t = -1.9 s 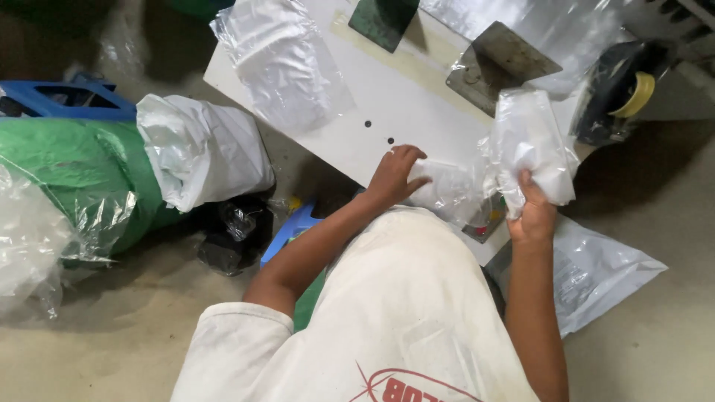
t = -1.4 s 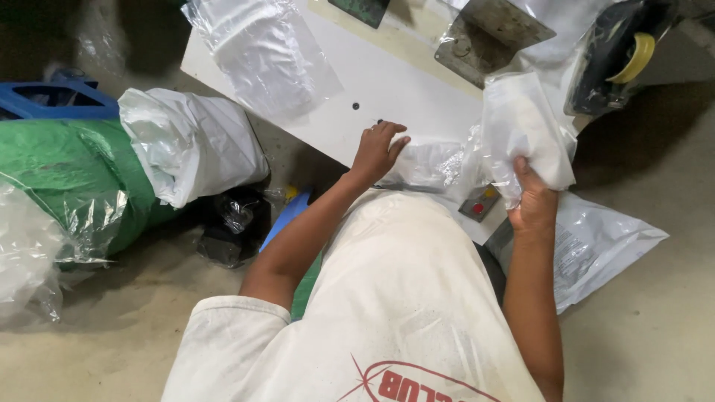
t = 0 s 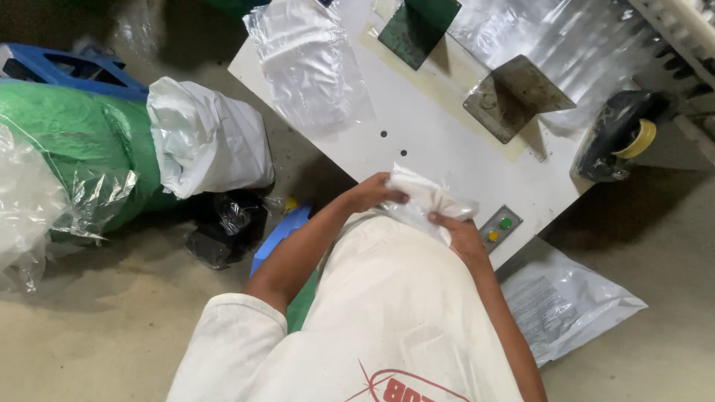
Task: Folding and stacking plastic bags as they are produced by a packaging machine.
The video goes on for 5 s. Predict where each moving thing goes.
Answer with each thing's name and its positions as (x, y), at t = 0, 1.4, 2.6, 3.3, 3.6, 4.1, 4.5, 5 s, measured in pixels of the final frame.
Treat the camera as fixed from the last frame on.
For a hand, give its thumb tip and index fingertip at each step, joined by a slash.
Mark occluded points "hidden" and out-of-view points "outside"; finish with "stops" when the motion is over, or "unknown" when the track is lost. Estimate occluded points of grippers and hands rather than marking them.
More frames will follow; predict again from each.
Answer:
folded bundle of clear plastic bags: (429, 201) (444, 194) (468, 181) (451, 180) (429, 193) (419, 203) (420, 204) (444, 179)
clear plastic wrapper bag: (318, 73) (331, 88) (443, 141) (448, 177) (431, 193) (421, 204) (423, 204) hidden
left hand: (407, 198)/(410, 185) (347, 90)/(346, 97) (486, 169)/(485, 166) (462, 194)/(482, 178) (442, 181)/(453, 163) (434, 186)/(436, 177) (426, 184)/(424, 175) (452, 162)/(445, 155)
right hand: (430, 222)/(441, 198) (446, 189)/(460, 185) (455, 190)/(470, 187) (480, 175)/(483, 173) (458, 180)/(471, 162) (435, 192)/(453, 172) (439, 191)/(442, 189) (573, 173)/(577, 175)

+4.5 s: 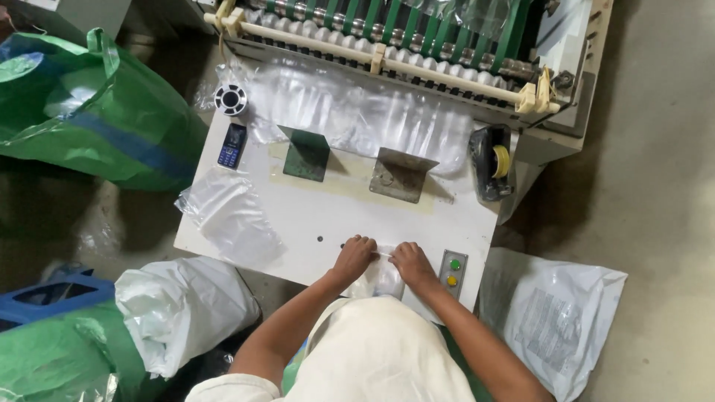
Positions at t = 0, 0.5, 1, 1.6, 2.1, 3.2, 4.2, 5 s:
folded bundle of clear plastic bags: (380, 276) (378, 250) (380, 216) (394, 237) (379, 245) (339, 171) (328, 168) (328, 168)
stack of clear plastic bags: hidden hidden hidden hidden hidden (296, 100) (299, 105) (306, 154)
stack of clear plastic bags: hidden hidden hidden hidden hidden (405, 123) (412, 130) (451, 211)
left hand: (378, 256)/(373, 249) (375, 235)/(368, 232) (372, 223)/(373, 222) (393, 241)/(394, 238) (402, 251)/(407, 246) (335, 171)/(319, 157) (233, 108)/(258, 116) (315, 187)/(302, 175)
right hand: (389, 258)/(391, 254) (478, 198)/(481, 199) (496, 201)/(500, 210) (507, 206)/(508, 221) (421, 228)/(426, 244) (350, 205)/(353, 215) (479, 133)/(468, 149) (449, 258)/(473, 256)

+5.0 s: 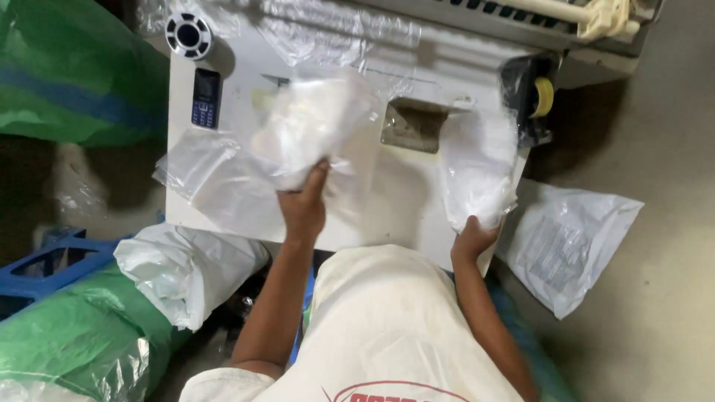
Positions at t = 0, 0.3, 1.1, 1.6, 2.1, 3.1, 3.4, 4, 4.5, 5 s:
stack of clear plastic bags: (313, 125) (383, 196) (357, 199) (357, 199) (357, 199) (357, 199) (357, 199) (357, 199) (361, 199) (359, 204)
stack of clear plastic bags: (478, 168) (473, 188) (451, 202) stops
single clear plastic bag: hidden hidden hidden (338, 227) (317, 225) (217, 262) (187, 280) (350, 228) hidden hidden
left hand: (329, 166)/(310, 151) (357, 191)/(348, 181) (322, 187)/(316, 192) (313, 206)/(307, 205) (285, 214)/(297, 212) (161, 311)/(164, 305) (124, 336)/(126, 335) (296, 198)/(295, 198) (321, 195)/(305, 201) (353, 224)/(335, 204)
right hand: (471, 215)/(496, 211) (467, 231)/(499, 235) (454, 203)/(454, 199) (377, 225)/(373, 222) (335, 239)/(328, 239) (285, 237)/(282, 236) (266, 240)/(266, 240) (406, 229)/(411, 228) (392, 187)/(410, 169) (367, 218)/(369, 192)

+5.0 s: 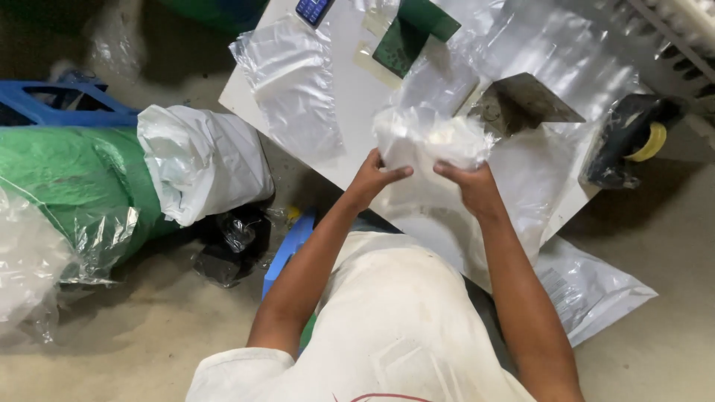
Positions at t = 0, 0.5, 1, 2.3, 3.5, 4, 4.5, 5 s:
stack of clear plastic bags: (430, 156) (427, 234) (409, 227) (469, 188) (425, 179) (446, 184) (443, 216) (458, 222)
left hand: (420, 171)/(400, 149) (395, 236)/(392, 237) (388, 211)/(380, 191) (313, 122)/(306, 132) (353, 133)/(345, 139) (408, 157)/(406, 170) (433, 204)/(431, 198) (445, 221)/(454, 182)
right hand: (430, 174)/(441, 151) (451, 233)/(466, 206) (443, 225)/(417, 207) (439, 209)/(463, 195) (420, 202)/(426, 195) (444, 202)/(455, 189) (445, 212)/(437, 198) (460, 206)/(459, 193)

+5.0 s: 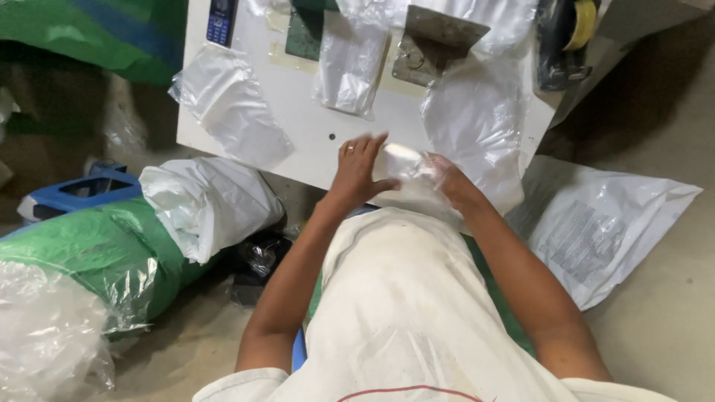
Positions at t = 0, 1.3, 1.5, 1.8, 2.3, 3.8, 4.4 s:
stack of clear plastic bags: (408, 176) (367, 151) (367, 151) (367, 151) hidden hidden hidden
stack of clear plastic bags: (475, 128) (430, 214) (401, 211) (414, 196) (360, 135) (394, 144) (409, 140)
clear plastic wrapper bag: hidden hidden hidden hidden (219, 113) (219, 113) (234, 108)
left hand: (397, 180)/(386, 138) (386, 206)/(387, 214) (383, 201)/(374, 196) (375, 196)/(358, 187) (334, 143)/(318, 137) (276, 136)/(268, 138) (295, 130)/(284, 134)
right hand: (418, 162)/(416, 151) (462, 197)/(462, 171) (412, 204)/(396, 206) (435, 180)/(433, 178) (361, 162)/(366, 152) (375, 164)/(387, 147) (409, 148)/(414, 144)

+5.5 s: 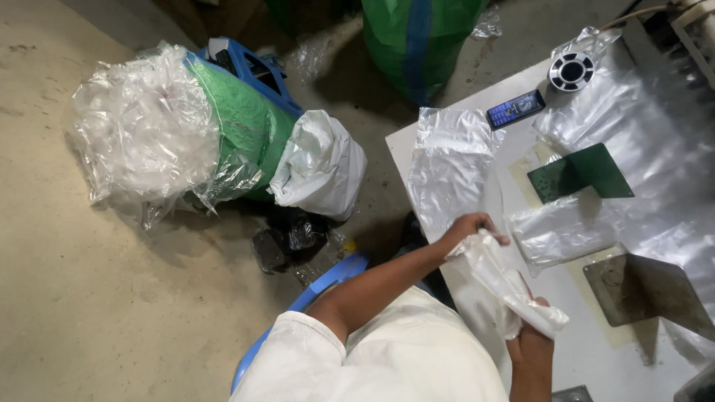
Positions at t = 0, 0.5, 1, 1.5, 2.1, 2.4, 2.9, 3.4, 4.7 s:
stack of clear plastic bags: (512, 288) (499, 282) (543, 310) (555, 322) (525, 308) (523, 324) (511, 307) (535, 304) (586, 374)
clear plastic wrapper bag: (475, 262) (464, 271) (471, 275) (509, 311) (508, 277) (504, 272) (514, 287) (537, 299) (586, 374)
left hand: (498, 236)/(491, 233) (495, 258)/(496, 256) (513, 261)/(510, 272) (506, 279)/(503, 276) (575, 338)/(574, 326) (548, 321)/(551, 311) (541, 322)/(539, 315) (578, 379)/(579, 375) (573, 121)/(543, 139)
right hand: (528, 299)/(527, 301) (513, 297)/(516, 297) (549, 325)/(553, 318) (552, 349)/(562, 344) (537, 345)/(547, 338) (521, 336)/(537, 330) (538, 323)/(533, 323) (535, 347)/(542, 330) (696, 341)/(684, 347)

